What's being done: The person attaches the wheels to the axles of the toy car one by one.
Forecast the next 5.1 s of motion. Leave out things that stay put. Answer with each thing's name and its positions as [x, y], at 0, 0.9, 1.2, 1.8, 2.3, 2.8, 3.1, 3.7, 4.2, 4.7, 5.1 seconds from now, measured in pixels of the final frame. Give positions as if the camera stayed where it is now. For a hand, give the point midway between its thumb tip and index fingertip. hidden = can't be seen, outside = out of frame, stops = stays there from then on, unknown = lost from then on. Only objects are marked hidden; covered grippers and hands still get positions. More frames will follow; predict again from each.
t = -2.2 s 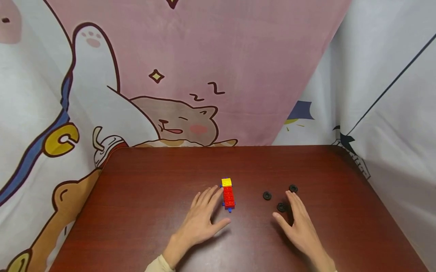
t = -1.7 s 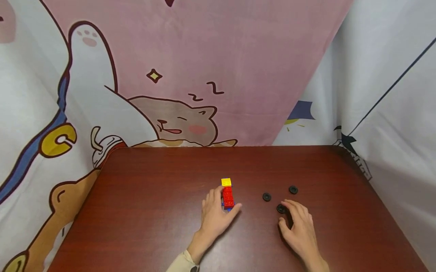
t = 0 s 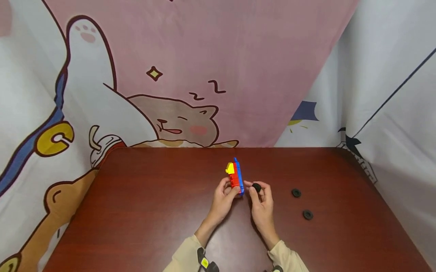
red, yellow and blue toy car: [235, 177] [238, 169] [239, 168] [240, 169] [239, 170] [238, 172] [240, 173] [241, 172] [241, 172] [240, 174] [241, 176]
black toy wheel: [256, 188] [247, 184] [246, 183] [246, 183] [245, 181] [243, 183] hidden hidden hidden hidden [243, 188]
left hand: [243, 184] [246, 177] [245, 176] [244, 176] [244, 175] [245, 176] stops
right hand: [257, 186] [251, 183] [251, 182] [251, 181] [249, 179] stops

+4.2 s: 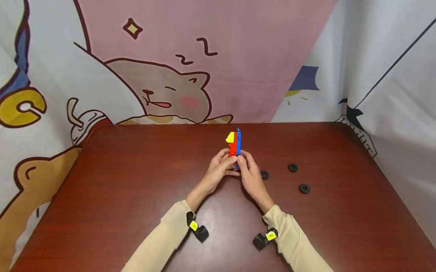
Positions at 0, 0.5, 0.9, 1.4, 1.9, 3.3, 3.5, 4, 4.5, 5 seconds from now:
red, yellow and blue toy car: [235, 148] [234, 151] [236, 153] [239, 159] [236, 162] stops
black toy wheel: hidden hidden [238, 166] [242, 172] stops
black toy wheel: [264, 175] [264, 175] [264, 175] [264, 175] [264, 175] [264, 175] [264, 176] [264, 175] [263, 170] [256, 163]
right hand: [243, 153] [242, 155] [244, 155] [248, 156] [244, 159] [273, 168] [269, 172] [267, 173] [266, 168] [259, 162]

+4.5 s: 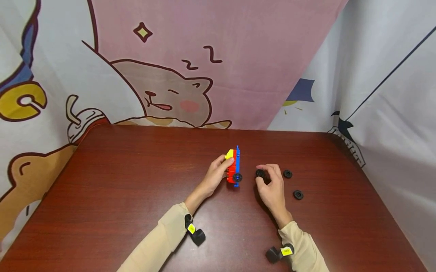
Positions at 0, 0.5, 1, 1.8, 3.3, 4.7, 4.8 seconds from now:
black toy wheel: [238, 178] [239, 177] [240, 178] hidden [229, 183] stops
black toy wheel: [260, 175] [255, 167] [251, 159] [244, 160] hidden hidden hidden
right hand: [263, 173] [258, 166] [255, 159] [247, 159] [242, 159] stops

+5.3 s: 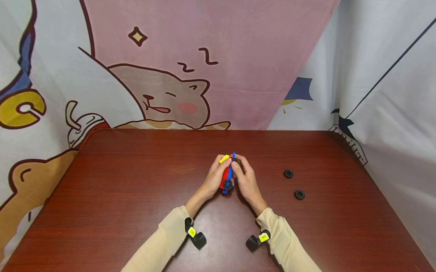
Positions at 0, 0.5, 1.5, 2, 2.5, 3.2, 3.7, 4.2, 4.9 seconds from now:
red, yellow and blue toy car: [227, 173] [228, 170] [235, 163] [233, 158] [233, 158] [239, 161] [241, 160] [232, 154] [239, 156]
black toy wheel: [228, 185] [228, 182] [235, 174] [237, 170] [237, 172] hidden hidden hidden hidden
black toy wheel: hidden [235, 159] [243, 153] [241, 148] [244, 149] [249, 153] hidden hidden [235, 145]
left hand: [236, 160] [236, 160] [237, 164] [236, 160] [237, 161] [241, 165] [243, 168] [236, 162] [238, 163]
right hand: [237, 160] [238, 160] [249, 155] [246, 159] [244, 161] [248, 162] [249, 160] [246, 159] [245, 160]

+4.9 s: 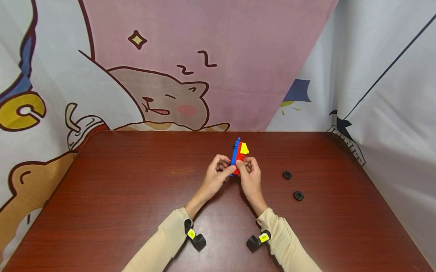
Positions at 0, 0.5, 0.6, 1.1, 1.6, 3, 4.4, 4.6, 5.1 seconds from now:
black toy wheel: [298, 196] [298, 196] [298, 196] [298, 196] hidden [296, 195] [236, 171] stops
right hand: [244, 161] [244, 162] [243, 162] [253, 161] [284, 182] [300, 194] [239, 171] stops

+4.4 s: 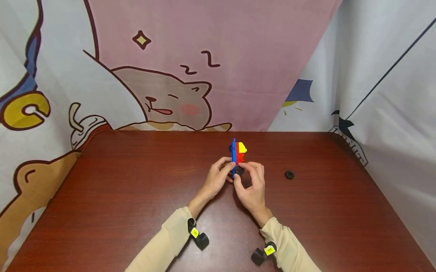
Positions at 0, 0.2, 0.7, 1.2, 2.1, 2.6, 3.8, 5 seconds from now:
red, yellow and blue toy car: [238, 158] [238, 158] [239, 158] [238, 157] [239, 157] [238, 155] [238, 165] [240, 177]
black toy wheel: [231, 148] [231, 148] [232, 148] [234, 147] [236, 147] [233, 145] [230, 155] [233, 166]
black toy wheel: [239, 171] [236, 171] [238, 171] [236, 170] [233, 168] [233, 166] [234, 177] [236, 189]
right hand: [242, 170] [240, 170] [239, 171] [239, 169] [240, 168] [243, 165] [246, 169] [250, 166]

